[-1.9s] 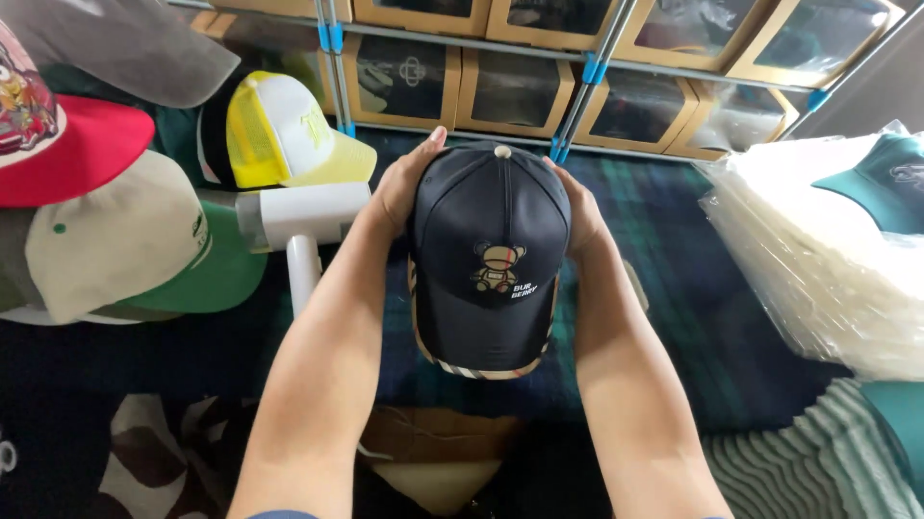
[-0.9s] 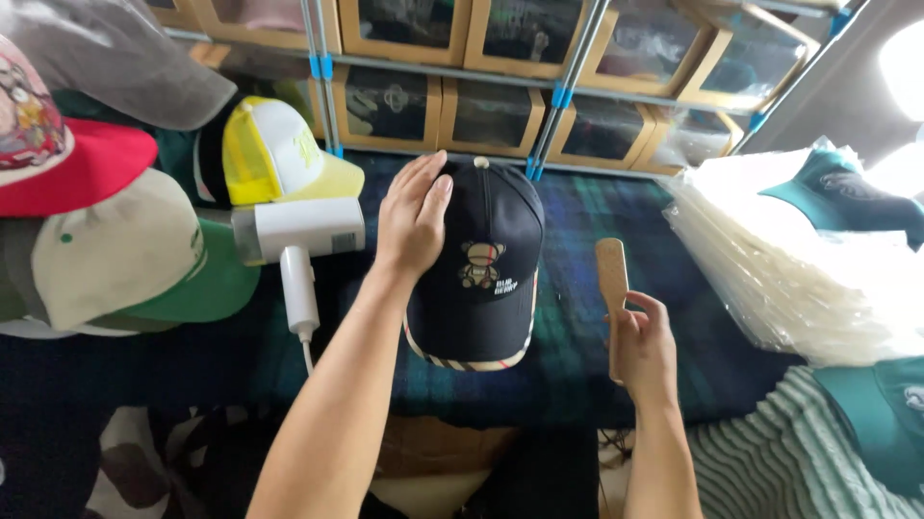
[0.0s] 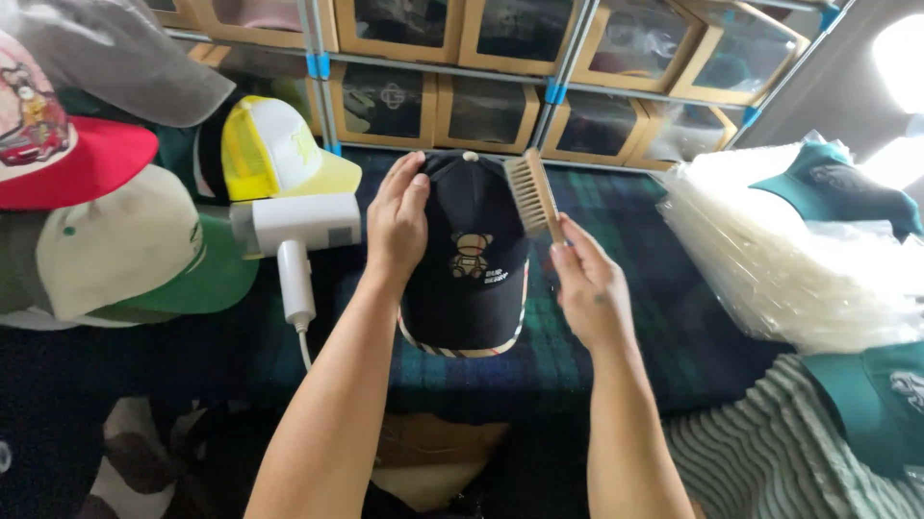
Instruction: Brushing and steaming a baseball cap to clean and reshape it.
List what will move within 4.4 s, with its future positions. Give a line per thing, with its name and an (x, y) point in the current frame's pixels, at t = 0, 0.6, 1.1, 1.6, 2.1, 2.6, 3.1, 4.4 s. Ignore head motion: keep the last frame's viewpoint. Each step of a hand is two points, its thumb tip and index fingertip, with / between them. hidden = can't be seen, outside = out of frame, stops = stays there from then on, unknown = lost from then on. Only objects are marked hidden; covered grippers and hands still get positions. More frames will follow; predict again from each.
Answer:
wooden bristle brush: (540, 206) (570, 212) (581, 174) (500, 234) (571, 270) (547, 221) (518, 251) (551, 214)
left hand: (420, 178)/(421, 156) (401, 191)/(400, 172) (434, 169)/(447, 156) (428, 169)/(440, 155) (424, 171)/(438, 153) (426, 171)/(438, 153) (407, 172)/(419, 153) (401, 171)/(414, 152)
right hand: (559, 248)/(560, 223) (594, 243)/(587, 222) (618, 192)/(597, 168) (521, 288)/(526, 253) (572, 315)/(580, 285) (559, 244)/(557, 223) (531, 302)/(534, 267) (535, 200)/(526, 214)

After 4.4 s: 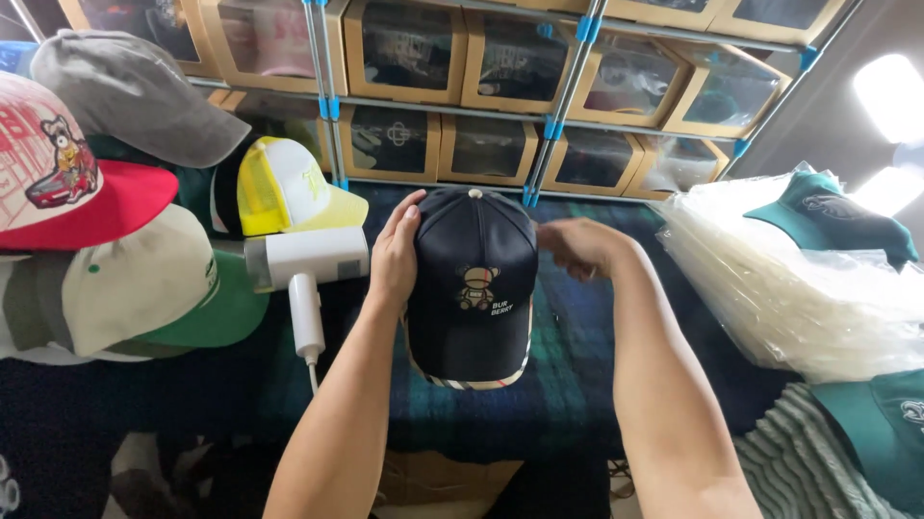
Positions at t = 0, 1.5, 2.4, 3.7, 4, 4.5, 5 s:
wooden bristle brush: (556, 245) (496, 279) (499, 262) (517, 209) (431, 174) (413, 195) (498, 183)
left hand: (412, 207)/(423, 189) (409, 211)/(423, 195) (413, 211)/(425, 194) (452, 227)/(451, 200) (422, 212)/(417, 168) (406, 213)/(394, 189) (473, 189)/(468, 188)
right hand: (540, 232)/(532, 245) (518, 325)/(517, 294) (526, 303)/(526, 272) (513, 267)/(531, 246) (487, 251)/(493, 218) (496, 239)/(501, 228) (499, 242)/(502, 231)

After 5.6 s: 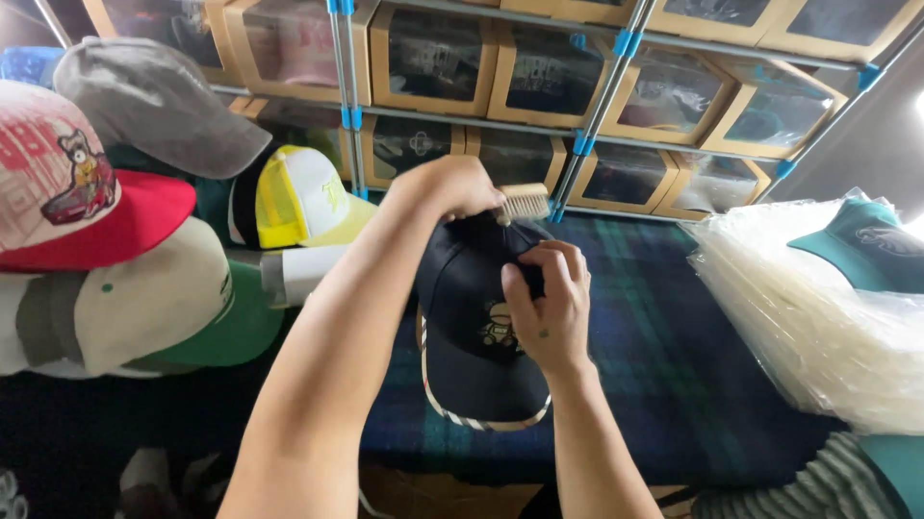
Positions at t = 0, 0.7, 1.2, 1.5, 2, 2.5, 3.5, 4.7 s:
wooden bristle brush: (515, 203) (409, 258) (400, 316) (501, 268) (406, 286) (412, 245) (453, 211) (448, 242)
left hand: (499, 196)/(481, 209) (398, 290)/(392, 257) (401, 340)/(392, 316) (487, 313)/(477, 265) (407, 314)/(404, 291) (406, 262)/(405, 269) (436, 214)/(423, 225) (432, 290)/(420, 251)
right hand: (507, 266)/(524, 262) (524, 218)/(504, 211) (517, 216)/(501, 207) (511, 215)/(497, 208) (530, 222)/(507, 216) (539, 230)/(519, 227) (569, 256)/(549, 248) (539, 229)/(523, 221)

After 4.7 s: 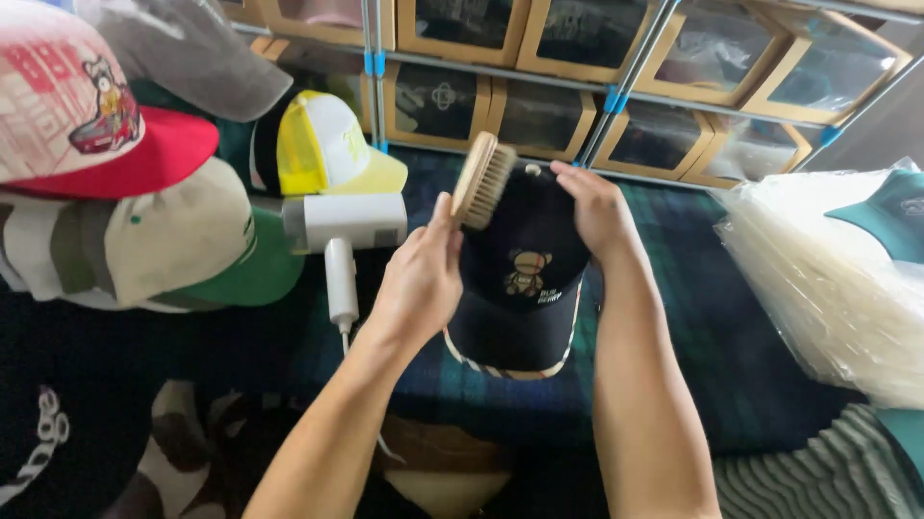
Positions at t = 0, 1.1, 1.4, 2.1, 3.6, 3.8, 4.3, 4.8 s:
wooden bristle brush: (476, 190) (471, 320) (466, 317) (530, 356) (605, 310) (566, 308) (536, 233) (612, 233)
left hand: (459, 239)/(446, 200) (511, 404)/(472, 366) (440, 392)/(442, 358) (428, 369)/(482, 365) (479, 370)/(489, 346) (478, 370)/(492, 365) stops
right hand: (570, 184)/(553, 176) (480, 377)/(495, 324) (501, 351)/(501, 314) (561, 399)/(558, 380) (628, 338)/(635, 324) (598, 334)/(601, 325) (559, 273)/(566, 257) (619, 267)/(623, 281)

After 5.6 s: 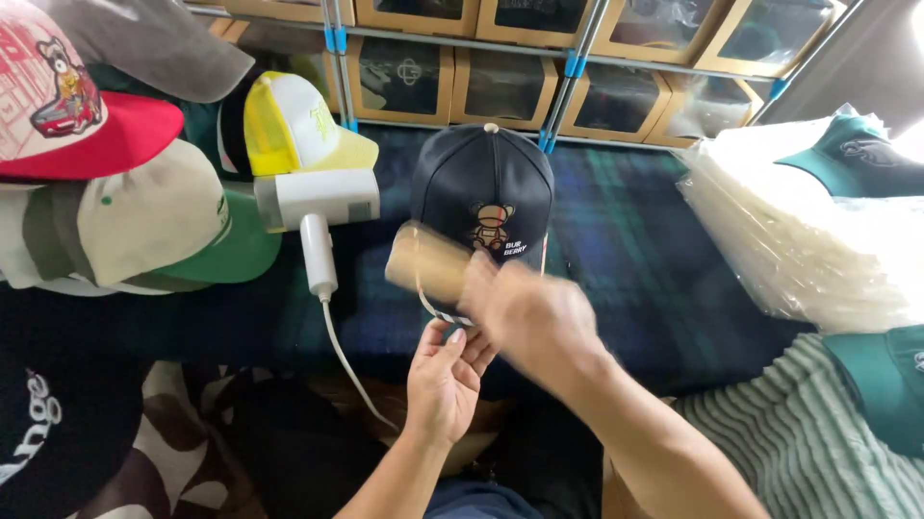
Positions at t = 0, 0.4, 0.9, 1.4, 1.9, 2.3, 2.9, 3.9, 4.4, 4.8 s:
wooden bristle brush: (440, 268) (468, 348) (479, 274) (503, 183) (563, 150) (525, 151) (535, 101) (410, 132) (543, 123) (425, 129)
left hand: (462, 331)/(455, 328) (444, 326)/(465, 315) (448, 306)/(457, 313) (427, 247)/(426, 262) (436, 127)/(449, 115) (437, 128)/(453, 120) (532, 153)/(514, 118) (404, 166)/(384, 129) (510, 128)/(531, 133) (407, 134)/(402, 147)
right hand: (470, 310)/(481, 256) (503, 368)/(496, 334) (508, 295)/(512, 267) (530, 226)/(536, 200) (576, 181)/(568, 178) (557, 191)/(550, 183) (538, 174)/(555, 140) (525, 177)/(529, 160) (530, 188)/(530, 166) (534, 175)/(535, 166)

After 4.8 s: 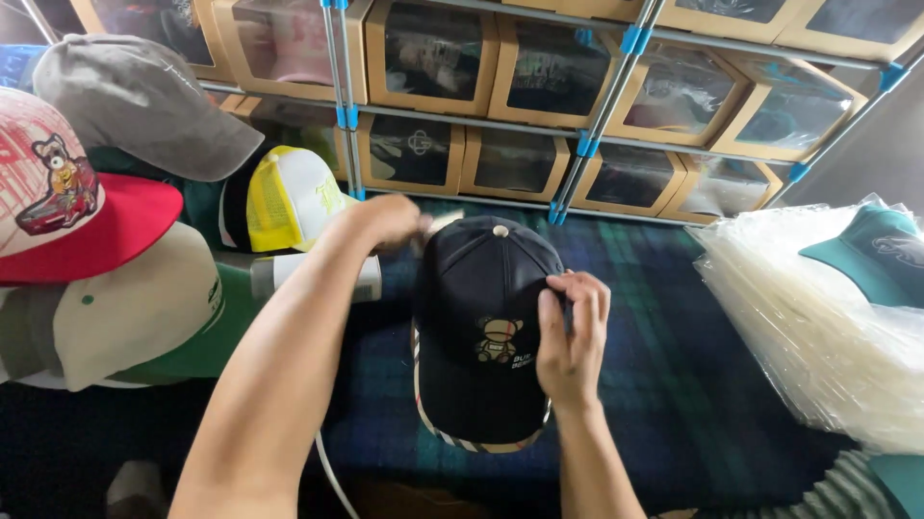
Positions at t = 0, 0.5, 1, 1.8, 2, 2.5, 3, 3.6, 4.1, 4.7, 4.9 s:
wooden bristle brush: (433, 226) (394, 272) (439, 331) (621, 342) (625, 344) (637, 378) stops
white handheld steamer: (286, 277) (286, 277) (286, 277) (286, 277) (286, 277) (318, 285) (301, 277) (462, 148) (551, 156) (571, 159) (534, 149)
left hand: (413, 228)/(408, 238) (380, 283)/(389, 273) (434, 396)/(414, 342) (434, 370)/(417, 336) (422, 356)/(413, 341) (339, 314)/(308, 323) (320, 306)/(309, 307) (418, 185)/(425, 141) (504, 167)/(511, 139) (521, 154)/(522, 148) (478, 153)/(476, 144)
right hand: (549, 292)/(551, 282) (542, 266)/(535, 245) (468, 445)/(471, 370) (629, 370)/(641, 338) (615, 360)/(647, 327) (512, 317)/(522, 284) (451, 333)/(469, 296) (511, 301)/(524, 262) stops

